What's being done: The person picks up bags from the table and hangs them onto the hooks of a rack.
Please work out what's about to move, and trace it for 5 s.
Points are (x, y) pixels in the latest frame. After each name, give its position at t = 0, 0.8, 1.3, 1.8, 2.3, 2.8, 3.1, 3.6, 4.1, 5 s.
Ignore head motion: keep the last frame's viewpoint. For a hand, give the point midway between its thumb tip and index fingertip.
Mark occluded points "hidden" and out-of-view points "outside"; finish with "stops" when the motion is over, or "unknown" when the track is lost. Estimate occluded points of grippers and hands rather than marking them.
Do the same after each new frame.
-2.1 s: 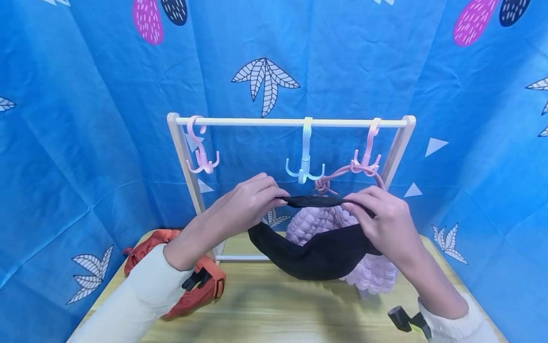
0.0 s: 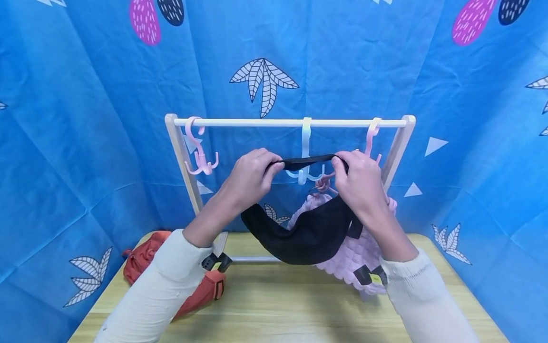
black crescent shoulder bag: (308, 238) (309, 247) (308, 248) (307, 252) (303, 255) (303, 259) (303, 259) (304, 260) (306, 259) (311, 261)
left hand: (280, 164) (272, 174) (273, 182) (275, 188) (275, 190) (271, 194) (269, 200) (266, 204) (264, 208) (262, 214)
right hand: (332, 156) (326, 171) (326, 179) (326, 187) (322, 188) (319, 191) (320, 193) (322, 196) (325, 197) (330, 204)

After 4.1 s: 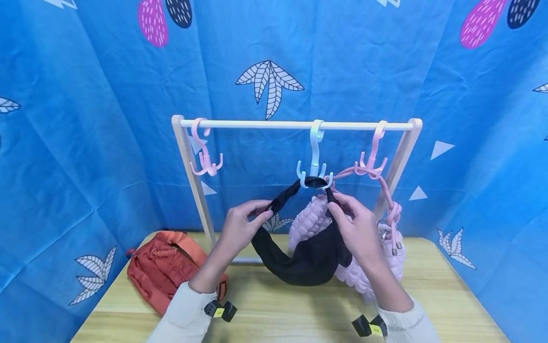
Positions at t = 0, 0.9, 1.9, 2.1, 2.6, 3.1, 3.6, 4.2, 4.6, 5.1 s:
left hand: (268, 208) (267, 214) (258, 220) (254, 223) (248, 229) (238, 237) (231, 243) (217, 253) (208, 257) (201, 258)
right hand: (329, 199) (334, 205) (335, 211) (333, 213) (324, 222) (305, 233) (288, 239) (274, 245) (266, 249) (254, 255)

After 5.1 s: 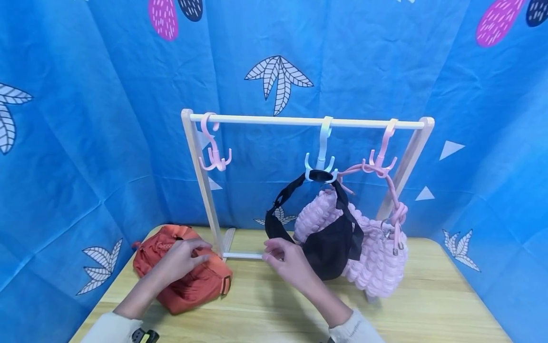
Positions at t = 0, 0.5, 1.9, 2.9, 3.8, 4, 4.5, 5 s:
orange waist bag: (181, 268) (181, 268) (181, 268) (181, 268) (178, 289) (180, 294) (186, 300) (193, 304)
right hand: (260, 252) (251, 259) (228, 268) (219, 274) (213, 267) (211, 268) (212, 269) (215, 263)

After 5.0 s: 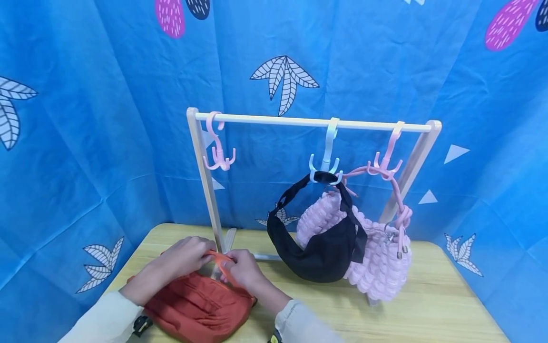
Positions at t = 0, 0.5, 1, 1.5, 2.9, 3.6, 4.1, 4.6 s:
orange waist bag: (196, 305) (202, 304) (207, 299) (215, 290) (223, 259) (222, 247) (219, 237) (217, 224)
left hand: (209, 258) (213, 257) (208, 250) (207, 243) (202, 216) (200, 199) (197, 183) (196, 166)
right hand: (216, 264) (223, 260) (229, 251) (231, 241) (236, 208) (237, 192) (236, 179) (237, 165)

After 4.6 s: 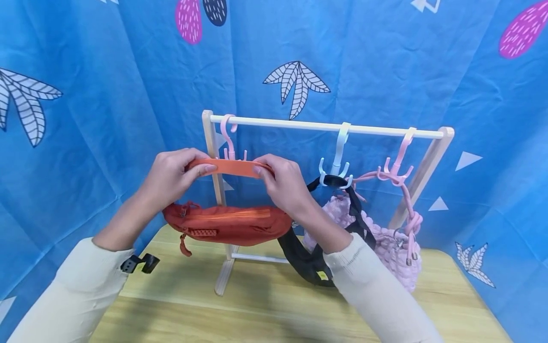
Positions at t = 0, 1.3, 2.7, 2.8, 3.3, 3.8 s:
orange waist bag: (228, 224) (224, 212) (224, 229) (225, 231) (230, 234) (233, 237)
left hand: (209, 166) (206, 147) (208, 165) (209, 167) (209, 171) (208, 178)
right hand: (249, 167) (249, 150) (248, 166) (248, 167) (250, 172) (255, 180)

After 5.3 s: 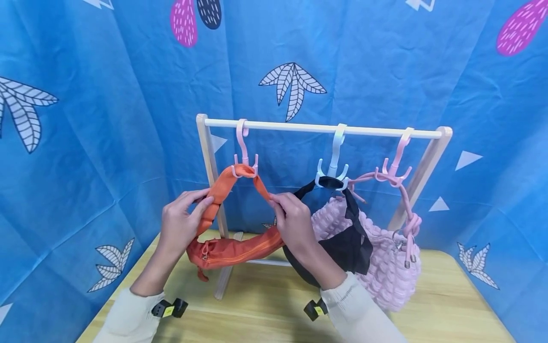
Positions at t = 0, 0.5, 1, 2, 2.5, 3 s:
orange waist bag: (236, 250) (241, 250) (245, 252) stops
left hand: (207, 196) (206, 201) (205, 204) (200, 213) (199, 217) (197, 224)
right hand: (265, 199) (270, 202) (277, 209) (286, 217) (289, 220) (295, 227)

